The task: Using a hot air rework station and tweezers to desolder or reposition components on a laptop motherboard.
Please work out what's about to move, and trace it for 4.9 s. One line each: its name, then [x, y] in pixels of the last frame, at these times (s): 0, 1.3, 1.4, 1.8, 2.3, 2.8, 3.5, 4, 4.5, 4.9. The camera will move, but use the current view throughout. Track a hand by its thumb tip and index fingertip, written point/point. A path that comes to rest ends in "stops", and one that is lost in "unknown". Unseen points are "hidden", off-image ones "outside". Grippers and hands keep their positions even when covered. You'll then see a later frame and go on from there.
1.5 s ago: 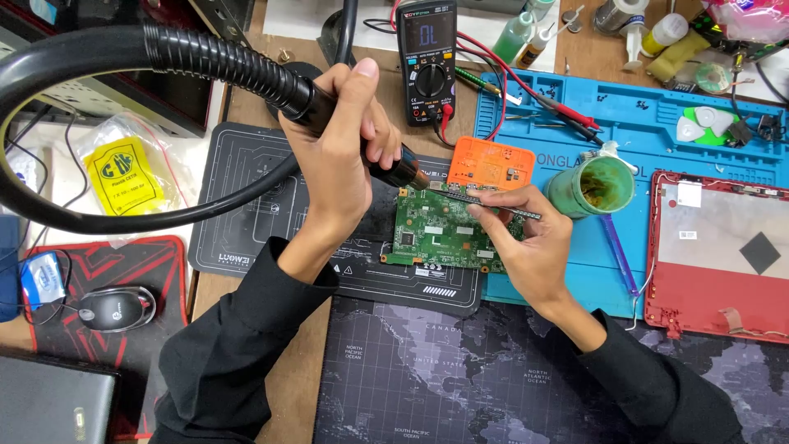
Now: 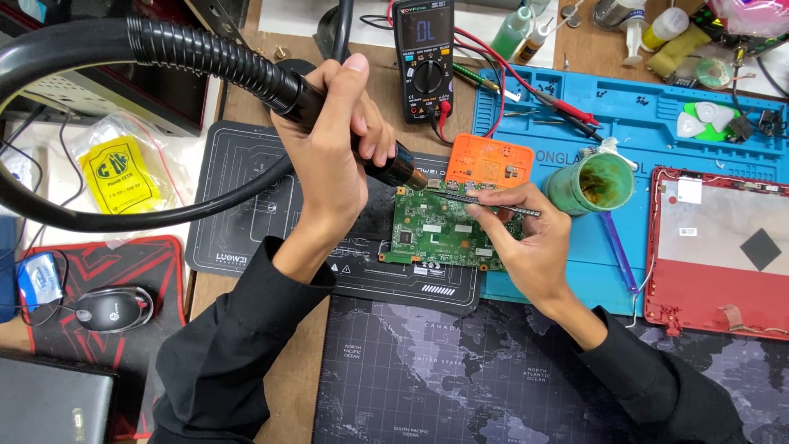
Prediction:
black hot air gun handpiece: [330, 118] [325, 116] [325, 115] [339, 125] [339, 141] [406, 176] [359, 175] [384, 160] [491, 115] [489, 106]
metal tweezers: [486, 202] [482, 199] [485, 199] [487, 200] [730, 259] [691, 206] [677, 186] [671, 257] [609, 147] outside
left hand: [362, 65]/[353, 131] [352, 62]/[350, 130] [352, 62]/[350, 130] [376, 75]/[366, 140] [357, 76]/[352, 137] [432, 119]/[421, 176] [375, 113]/[366, 176] [394, 98]/[390, 153] [542, 65]/[509, 118] [539, 54]/[506, 114]
right hand: [471, 210]/[482, 203] [470, 207]/[480, 202] [472, 205]/[482, 200] [473, 208]/[484, 202] [677, 232]/[675, 216] [645, 207]/[666, 181] [586, 202]/[671, 148] [641, 221]/[640, 206] [588, 149]/[590, 138] outside/[786, 183]

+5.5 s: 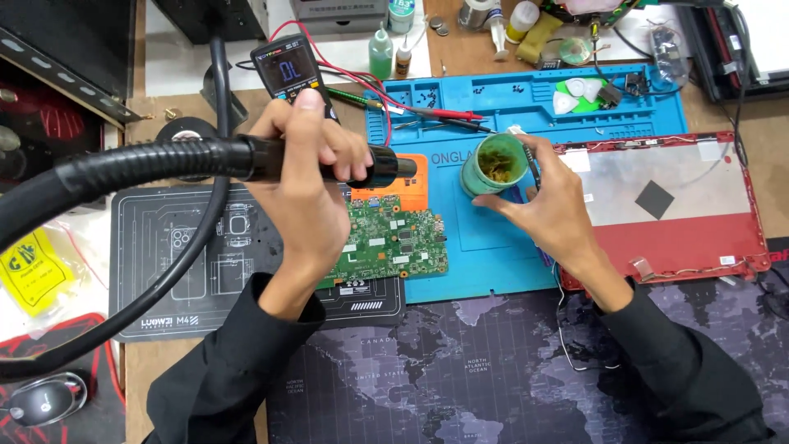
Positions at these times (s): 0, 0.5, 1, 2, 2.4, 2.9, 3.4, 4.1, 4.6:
black hot air gun handpiece: [308, 163] [302, 141] [312, 145] [270, 163] [313, 141] [324, 141] [322, 143] [258, 166] [193, 187]
metal tweezers: [533, 163] [528, 158] [508, 17] [490, 129] [475, 139] [458, 151] [454, 152] [447, 162] [378, 197]
green flux jar: [494, 166] [489, 161] [474, 28] [471, 40] stops
left hand: [314, 101]/[320, 158] [287, 78]/[299, 137] [301, 87]/[308, 141] [262, 104]/[277, 154] [330, 84]/[330, 139] [348, 91]/[340, 140] [342, 94]/[337, 145] [271, 109]/[283, 168] [206, 129]/[217, 188]
right hand: [476, 202]/[511, 137] [473, 198]/[502, 136] [454, 64]/[492, 21] [481, 148]/[463, 104] [453, 147]/[460, 132] [444, 156]/[457, 146] [439, 158]/[451, 149] [433, 167]/[447, 161] [366, 207]/[376, 198]

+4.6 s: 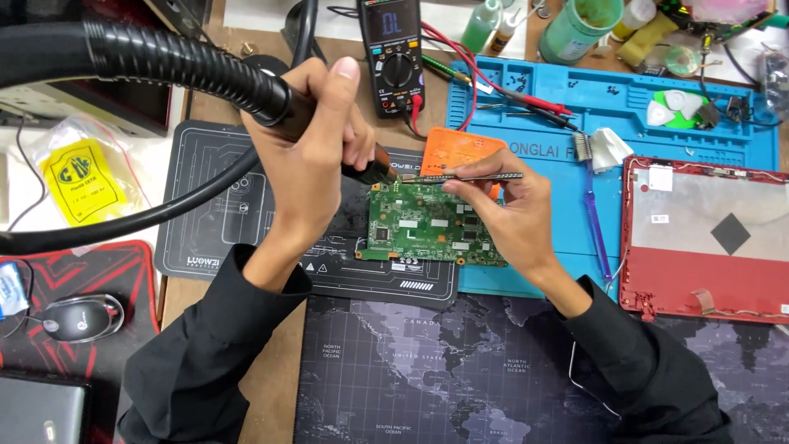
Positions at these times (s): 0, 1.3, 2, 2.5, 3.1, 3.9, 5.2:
black hot air gun handpiece: [318, 128] [350, 142] [302, 112] [341, 137] [315, 134] [372, 140] [365, 138]
metal tweezers: [462, 178] [476, 172] [495, 160] [498, 160] [470, 176] [475, 181] [484, 175]
left hand: [350, 67]/[337, 135] [395, 93]/[363, 153] [342, 52]/[321, 119] [396, 104]/[364, 164] [340, 78]/[336, 146] [430, 103]/[389, 165] [427, 101]/[386, 162]
right hand: [446, 186]/[460, 178] [455, 178]/[469, 169] [473, 163]/[490, 159] [475, 164]/[494, 160] [451, 182]/[469, 177] [458, 186]/[472, 177] [464, 180]/[481, 172]

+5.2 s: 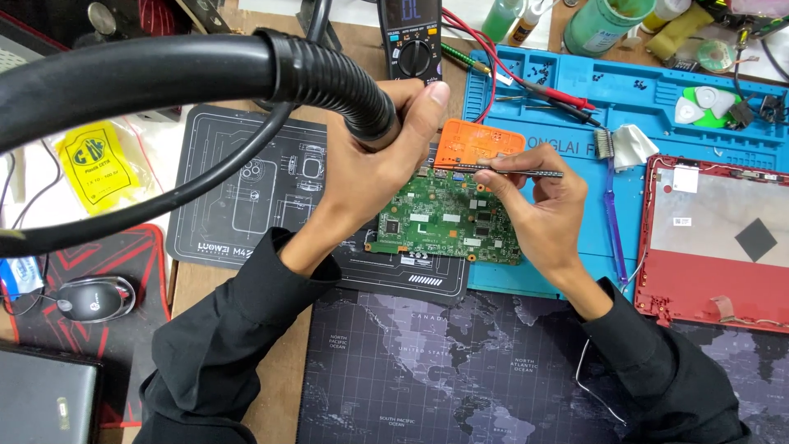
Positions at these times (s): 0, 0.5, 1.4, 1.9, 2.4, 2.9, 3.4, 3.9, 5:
black hot air gun handpiece: [377, 128] [387, 129] [398, 141] [392, 136] [400, 144] [397, 139] [389, 134] [377, 126] [372, 125]
metal tweezers: [498, 170] [501, 169] [509, 165] [510, 165] [513, 164] [513, 163] [513, 161] [503, 169] [520, 153]
left hand: [444, 91]/[399, 154] [451, 93]/[400, 155] [462, 108]/[412, 159] [455, 98]/[400, 151] [464, 108]/[412, 159] [460, 104]/[405, 155] [454, 97]/[398, 150] [441, 83]/[409, 155] [437, 85]/[403, 158]
right hand: [478, 174]/[495, 167] [481, 173]/[498, 166] [487, 169]/[505, 160] [488, 169]/[509, 161] [489, 166]/[510, 159] [491, 165]/[511, 158] [493, 165]/[514, 160] [481, 172]/[501, 165] [501, 150]/[520, 154]

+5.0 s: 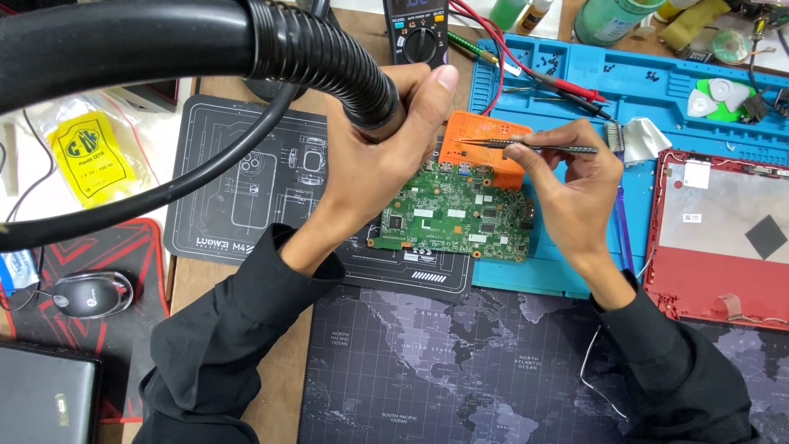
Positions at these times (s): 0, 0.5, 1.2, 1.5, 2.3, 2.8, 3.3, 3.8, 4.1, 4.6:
black hot air gun handpiece: [380, 116] [370, 108] [367, 108] [370, 108] [368, 110] [366, 111] [367, 111] [365, 110] [364, 104] [437, 94]
metal tweezers: [530, 146] [518, 157] [479, 169] [477, 168] [475, 168] [477, 169] [474, 170] [476, 169] [538, 147] [582, 135]
left hand: [450, 74]/[411, 152] [440, 62]/[403, 143] [436, 55]/[399, 137] [439, 60]/[399, 137] [437, 62]/[403, 141] [435, 60]/[405, 139] [437, 62]/[400, 141] [434, 61]/[403, 140] [431, 54]/[408, 133] [493, 34]/[460, 99]
right hand: [510, 143]/[530, 147] [496, 159]/[513, 153] [458, 176]/[475, 169] [456, 176]/[475, 169] [455, 176]/[472, 168] [456, 176]/[474, 167] [453, 178]/[471, 167] [454, 177]/[472, 165] [516, 144]/[537, 142] [564, 130]/[585, 130]

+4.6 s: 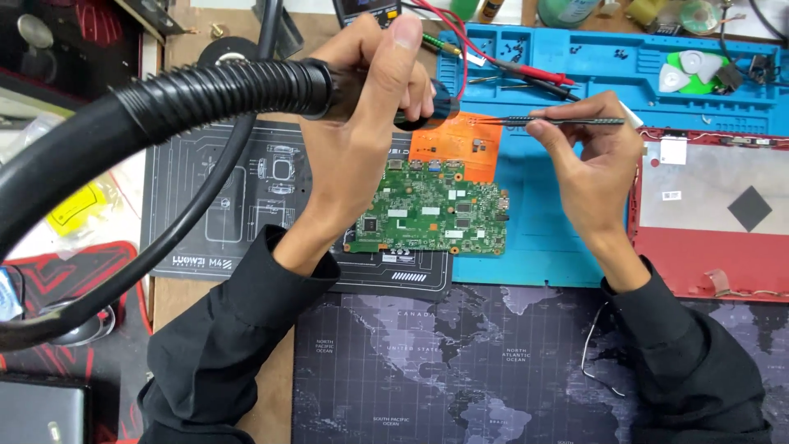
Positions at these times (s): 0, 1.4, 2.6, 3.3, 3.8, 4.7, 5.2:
black hot air gun handpiece: [367, 96] [288, 120] [292, 120] [316, 112] [386, 96] [318, 116] [275, 127]
metal tweezers: [547, 121] [449, 172] [445, 169] [535, 131] [547, 124] [528, 134] [457, 174]
left hand: [410, 31]/[396, 99] [344, 56]/[337, 140] [352, 59]/[340, 140] [377, 54]/[361, 132] [438, 38]/[416, 104] [371, 57]/[356, 132] [326, 69]/[316, 147]
right hand: [529, 117]/[549, 116] [428, 182]/[443, 171] [425, 177]/[441, 167] [513, 128]/[533, 126] [526, 123]/[546, 120] [506, 133]/[531, 129] [436, 183]/[454, 172]

